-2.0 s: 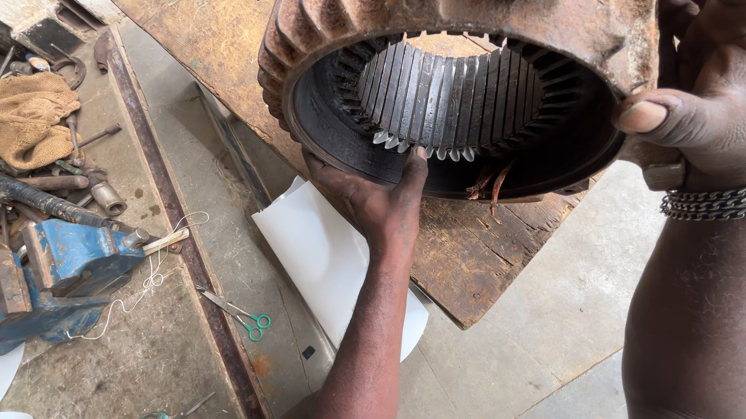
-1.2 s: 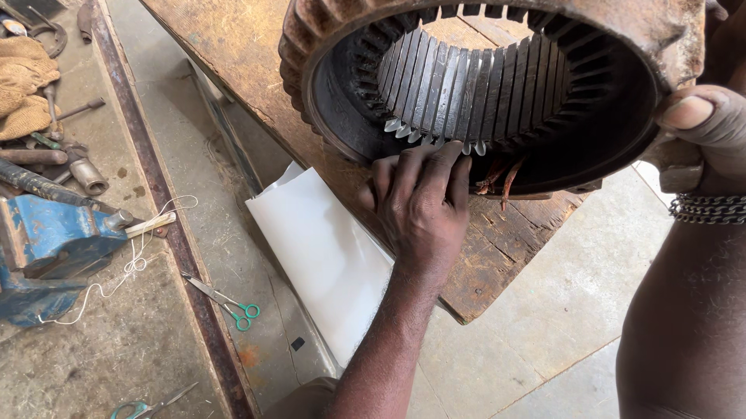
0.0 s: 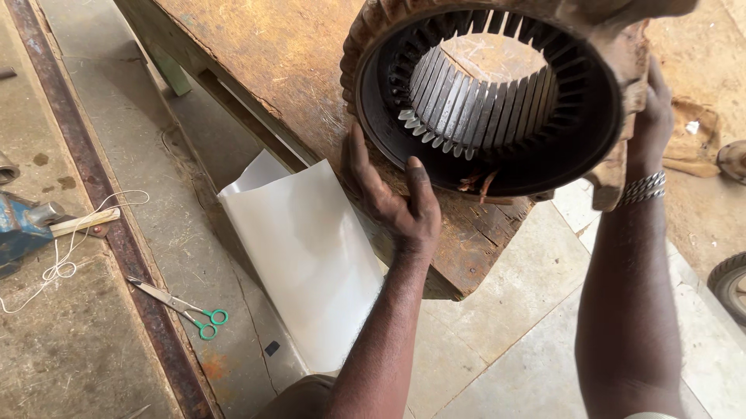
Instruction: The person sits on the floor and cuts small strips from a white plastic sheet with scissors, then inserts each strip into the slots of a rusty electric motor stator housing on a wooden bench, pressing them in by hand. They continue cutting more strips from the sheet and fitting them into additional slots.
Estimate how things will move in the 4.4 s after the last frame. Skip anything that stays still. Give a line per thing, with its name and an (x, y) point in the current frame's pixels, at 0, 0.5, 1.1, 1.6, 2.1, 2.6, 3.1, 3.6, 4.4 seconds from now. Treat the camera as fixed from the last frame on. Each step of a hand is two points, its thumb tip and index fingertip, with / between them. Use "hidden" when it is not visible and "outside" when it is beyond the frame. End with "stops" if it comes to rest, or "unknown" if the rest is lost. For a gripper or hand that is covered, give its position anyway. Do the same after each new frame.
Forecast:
rusty motor stator housing: (492, 84) (510, 85) (498, 72) (480, 71) (479, 78) stops
left hand: (411, 156)/(356, 127) (316, 171)/(323, 126) (400, 131)/(346, 41) (384, 136)/(343, 42) (307, 340)/(292, 297) (204, 406)/(191, 399) (209, 418)/(197, 415) outside/(198, 418) outside/(204, 418)
right hand: (638, 74)/(626, 46) (467, 210)/(534, 180) (427, 254)/(426, 233) (429, 250)/(425, 238) (427, 237)/(425, 226) (459, 68)/(462, 51) (481, 75)/(494, 62) (477, 61)/(492, 56) (464, 95)/(476, 88)

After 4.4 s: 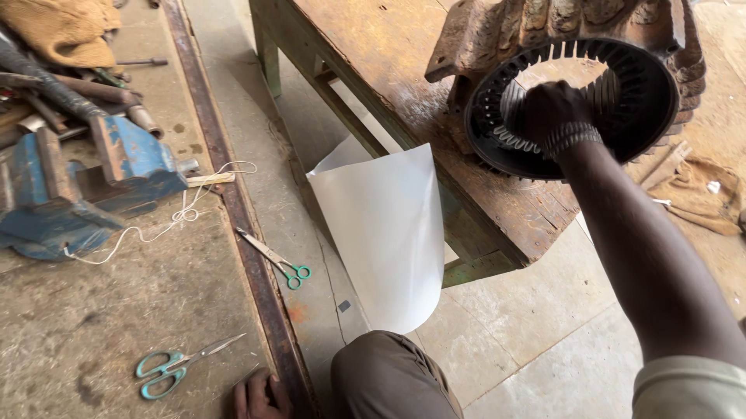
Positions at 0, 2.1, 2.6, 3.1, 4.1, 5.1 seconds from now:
large white plastic sheet: (382, 233) (382, 233) (382, 233) (383, 236) (381, 239) (350, 244)
small white plastic strip: hidden outside outside outside (190, 360) outside
large teal-handled scissors: (184, 362) (184, 362) (184, 362) (184, 362) (203, 346) outside
left hand: (271, 375)/(268, 369) outside outside outside/(355, 401) (206, 354)/(203, 338) outside

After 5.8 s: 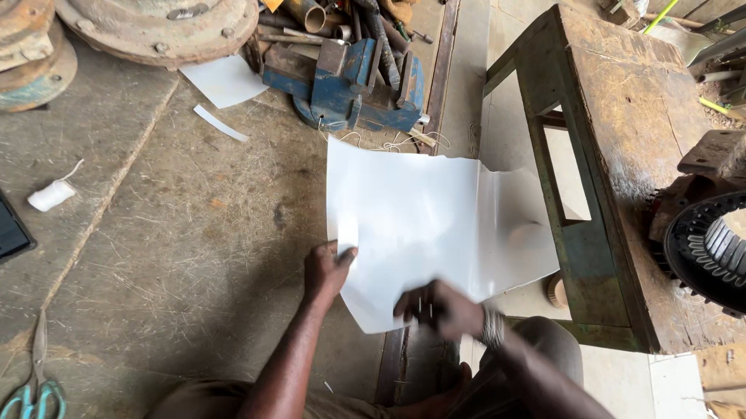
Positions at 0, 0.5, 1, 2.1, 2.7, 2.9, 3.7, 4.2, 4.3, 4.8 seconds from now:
large white plastic sheet: (425, 227) (436, 207) (507, 214) (531, 229) (420, 218) (419, 217) (420, 209) (425, 209) (427, 210) (417, 217)
small white plastic strip: (347, 233) (343, 230) (341, 225) (339, 239) (314, 247) (308, 237) (316, 230) (345, 239) (352, 252) (319, 270)
small green-handled scissors: hidden hidden (351, 316) hidden (292, 361) stops
left hand: (355, 250)/(349, 247) (356, 237)/(353, 234) (351, 237)/(351, 233) (341, 249)/(341, 245) (327, 248)/(321, 253) (322, 240)/(315, 239) (310, 255)/(302, 236) (304, 267)/(294, 262) (306, 264)/(295, 260) (279, 270)/(275, 269)
right hand: (413, 308)/(395, 307) (402, 260)/(413, 223) (374, 335)/(366, 301) (560, 209)/(581, 189) (342, 224)/(336, 200) (340, 276)/(334, 240) (320, 264)/(313, 231) (342, 263)/(343, 235) (349, 274)/(349, 243) (316, 303)/(311, 272)

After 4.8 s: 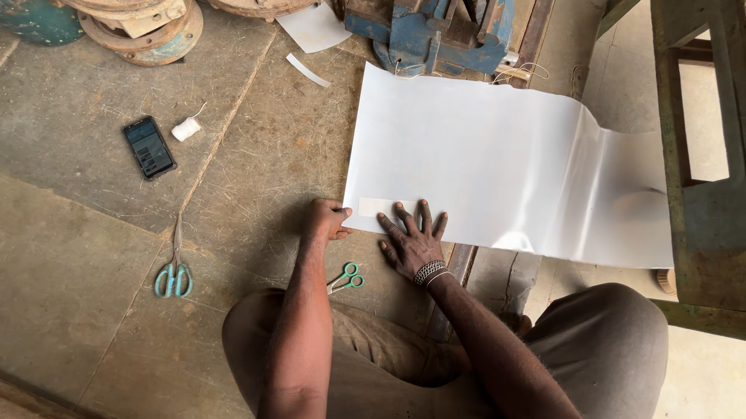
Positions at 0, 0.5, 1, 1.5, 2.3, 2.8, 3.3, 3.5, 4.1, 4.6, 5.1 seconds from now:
large white plastic sheet: (495, 169) (507, 152) (505, 153) (505, 153) (505, 153) (504, 155) (505, 152) (505, 156) (510, 155) stops
small white plastic strip: (385, 208) (413, 213) (403, 224) stops
left hand: (353, 210)/(350, 210) (387, 219)/(384, 222) (382, 223)/(383, 220) (379, 225)/(379, 219) stops
right hand: (382, 243)/(381, 214) (428, 240)/(408, 212) (408, 254)/(395, 230) (408, 253)/(400, 229) (408, 253)/(399, 231) (438, 242)/(436, 233) (414, 225)/(413, 231) (412, 226)/(413, 232) (414, 229)/(415, 232) (423, 227)/(421, 229) (422, 226)/(423, 231)

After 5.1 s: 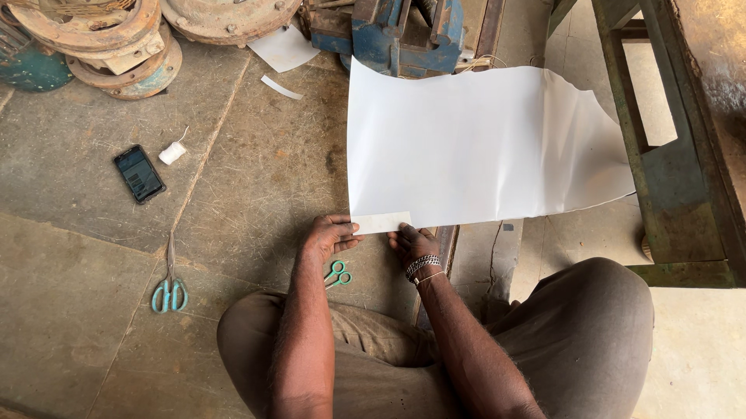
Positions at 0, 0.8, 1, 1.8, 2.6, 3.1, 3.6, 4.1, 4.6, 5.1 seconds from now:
large white plastic sheet: (478, 145) (481, 147) (481, 147) (479, 149) (500, 151) (457, 140) (435, 141) (442, 117) (412, 79) (417, 90)
small white plastic strip: (381, 223) (387, 219) (393, 215) (391, 212) (402, 199) (341, 181) (344, 203) (331, 198) (333, 180) (336, 183)
small green-handled scissors: (332, 277) (332, 277) (332, 277) (332, 277) (376, 284) (378, 272) (396, 240) (413, 211) (430, 182) (342, 174)
left hand: (359, 223)/(360, 218) (369, 218)/(371, 232) (397, 228)/(396, 234) (402, 206)/(401, 200) (404, 195)/(399, 204) (350, 182)/(347, 169) (357, 203)/(357, 190) (339, 194)/(339, 190) (339, 173)/(345, 175) (343, 173)/(355, 185)
right hand: (404, 223)/(406, 228) (406, 223)/(406, 224) (410, 221)/(408, 222) (380, 275)/(373, 268) (397, 282)/(389, 269) (408, 283)/(410, 278) (450, 215)/(460, 200) (470, 138)/(477, 131) (456, 206)/(459, 206) (405, 269)/(391, 264)

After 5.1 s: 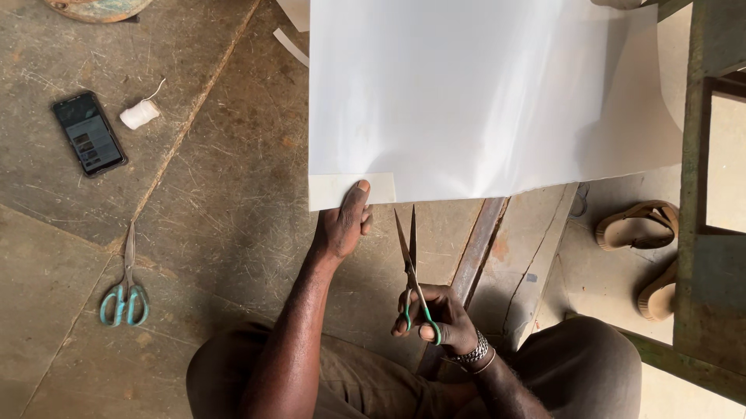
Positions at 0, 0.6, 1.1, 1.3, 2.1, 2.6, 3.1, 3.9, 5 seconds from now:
large white plastic sheet: (478, 99) (483, 125) (487, 126) (489, 126) (492, 125) (491, 124) (489, 121) (486, 115) (486, 111)
small white plastic strip: (352, 191) (366, 205) (368, 207) stops
small green-handled scissors: (413, 277) (420, 248) stops
left hand: (364, 184)/(373, 195) (379, 196)/(401, 204) (380, 197)/(400, 203) (380, 197)/(400, 202) (382, 199)/(402, 204) stops
right hand: (428, 330)/(406, 309) (420, 304)/(413, 283) (417, 303)/(412, 285) (416, 303)/(413, 283) (416, 303)/(414, 284) (418, 304)/(418, 289) (418, 302)/(419, 288) stops

